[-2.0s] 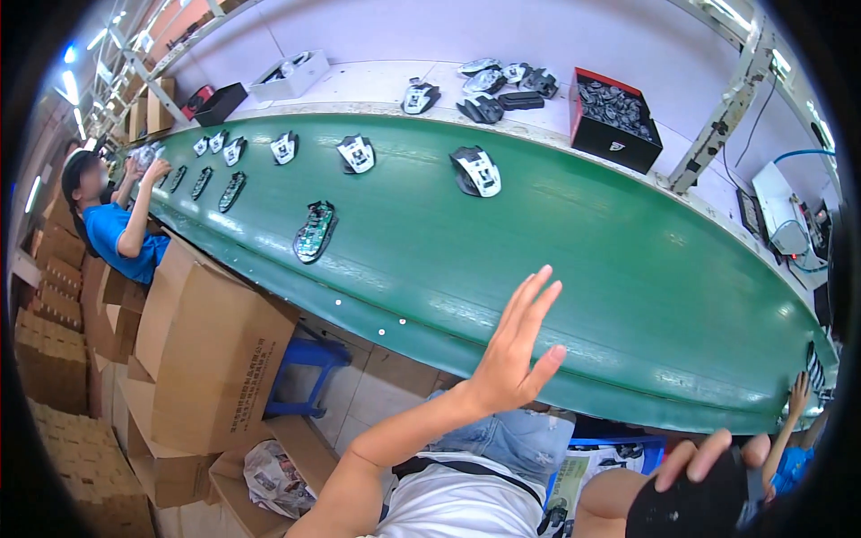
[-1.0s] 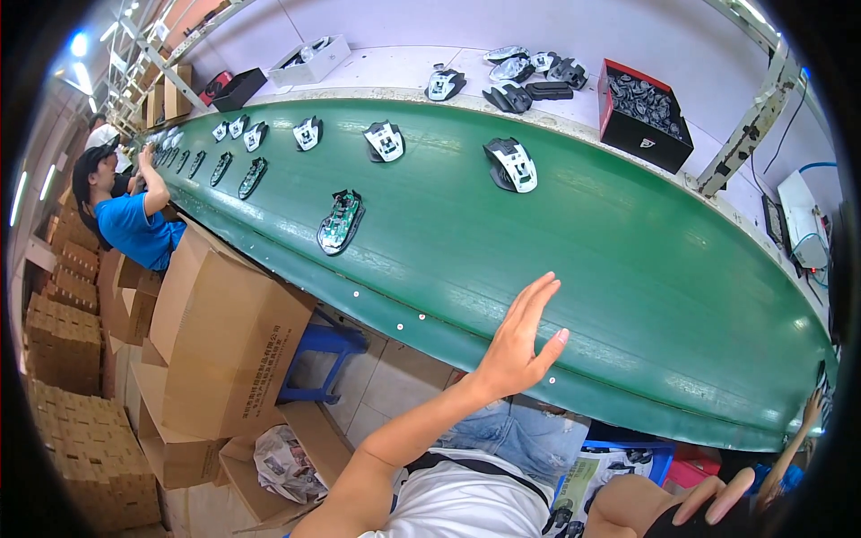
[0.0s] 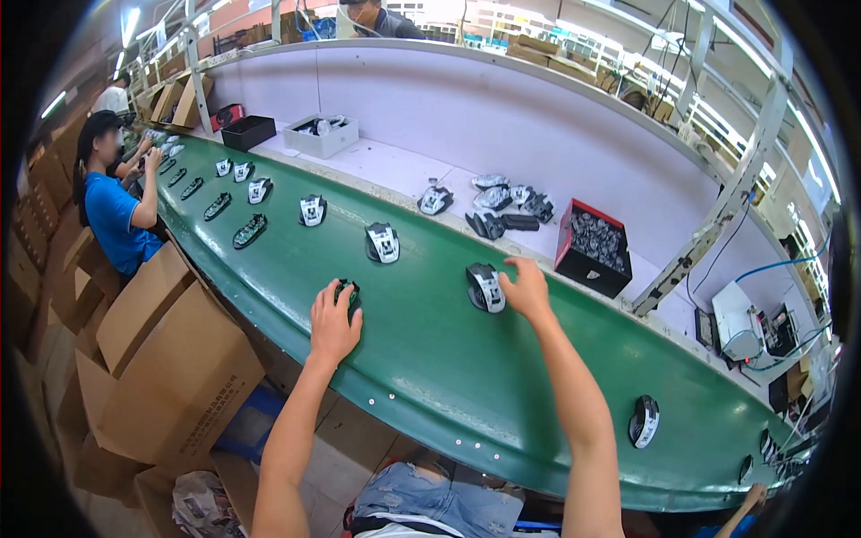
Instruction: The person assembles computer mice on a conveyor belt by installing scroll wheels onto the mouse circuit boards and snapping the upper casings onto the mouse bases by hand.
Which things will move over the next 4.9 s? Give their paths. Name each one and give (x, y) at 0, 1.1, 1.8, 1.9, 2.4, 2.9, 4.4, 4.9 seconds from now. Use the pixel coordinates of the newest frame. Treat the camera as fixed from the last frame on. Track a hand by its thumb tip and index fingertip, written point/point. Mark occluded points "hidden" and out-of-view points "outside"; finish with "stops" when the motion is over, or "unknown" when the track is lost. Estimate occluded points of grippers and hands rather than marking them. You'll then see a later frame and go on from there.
black and white mouse upper casing: (486, 288) (493, 356) (531, 420) (530, 422) (533, 426) (533, 431) (494, 464) (573, 454)
mouse base with green circuit board: (346, 299) (477, 376) (547, 425) (546, 427) (548, 432) (547, 437) (509, 464) (584, 453)
left hand: (359, 313)/(349, 287) (452, 338)/(494, 333) (520, 438)/(523, 377) (517, 441)/(521, 379) (524, 444)/(524, 384) (526, 452)/(526, 385) (455, 407)/(493, 452) (558, 473)/(562, 431)
right hand: (502, 277)/(509, 261) (515, 374)/(492, 366) (525, 447)/(545, 396) (524, 450)/(544, 399) (528, 451)/(545, 403) (528, 455)/(545, 409) (462, 472)/(508, 461) (609, 455)/(580, 451)

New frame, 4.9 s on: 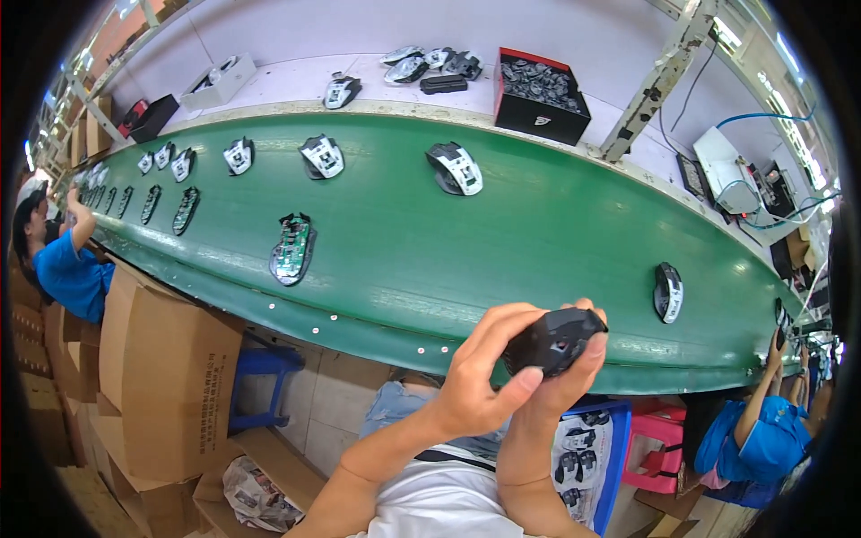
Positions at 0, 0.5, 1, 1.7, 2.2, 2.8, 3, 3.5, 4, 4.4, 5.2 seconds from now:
black and white mouse upper casing: (554, 342) (559, 358) (550, 381) (622, 447) (618, 458) (592, 473) (584, 477) (558, 478) (541, 477) (540, 420) (524, 412)
mouse base with green circuit board: (554, 350) (559, 366) (549, 389) hidden hidden hidden hidden hidden hidden (540, 425) (524, 419)
left hand: (538, 370)/(534, 311) (548, 393)/(549, 328) (548, 420)/(556, 356) (593, 476)/(623, 409) (587, 479)/(621, 404) (524, 535)/(607, 471) outside/(598, 491) outside/(578, 493) outside/(601, 449) (519, 463)/(561, 398) unknown
right hand: (600, 339)/(566, 332) (604, 328)/(558, 334) (595, 351)/(545, 355) (662, 419)/(650, 400) (666, 416)/(663, 382) (642, 427)/(620, 384) (629, 428)/(598, 380) (587, 435)/(536, 380) (545, 421)/(488, 358) (631, 444)/(577, 370) (621, 440)/(562, 367)

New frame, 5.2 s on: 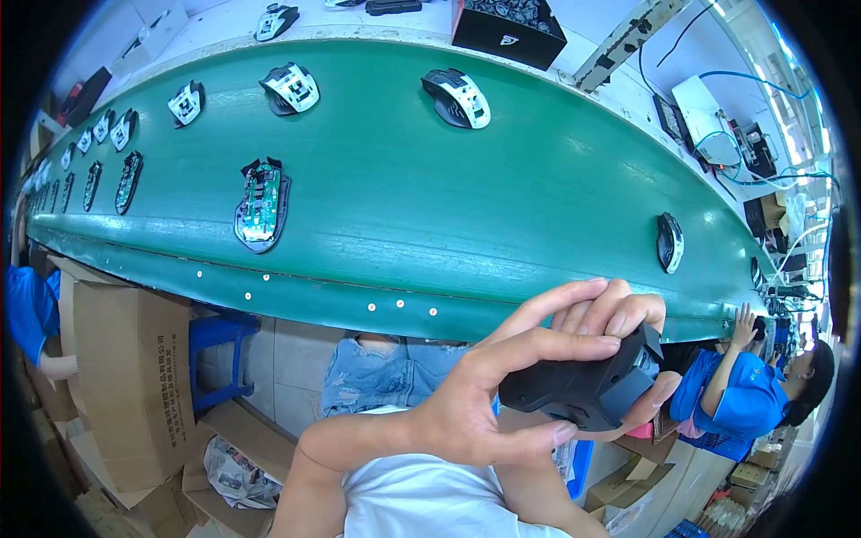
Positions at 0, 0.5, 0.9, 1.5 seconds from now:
black and white mouse upper casing: (585, 382) (586, 450) (589, 440) (611, 244)
mouse base with green circuit board: (585, 390) (601, 311) (605, 278) (606, 254)
right hand: (693, 404)/(623, 327) (606, 352)/(508, 242) (582, 182)/(528, 163) (618, 204)/(625, 204)

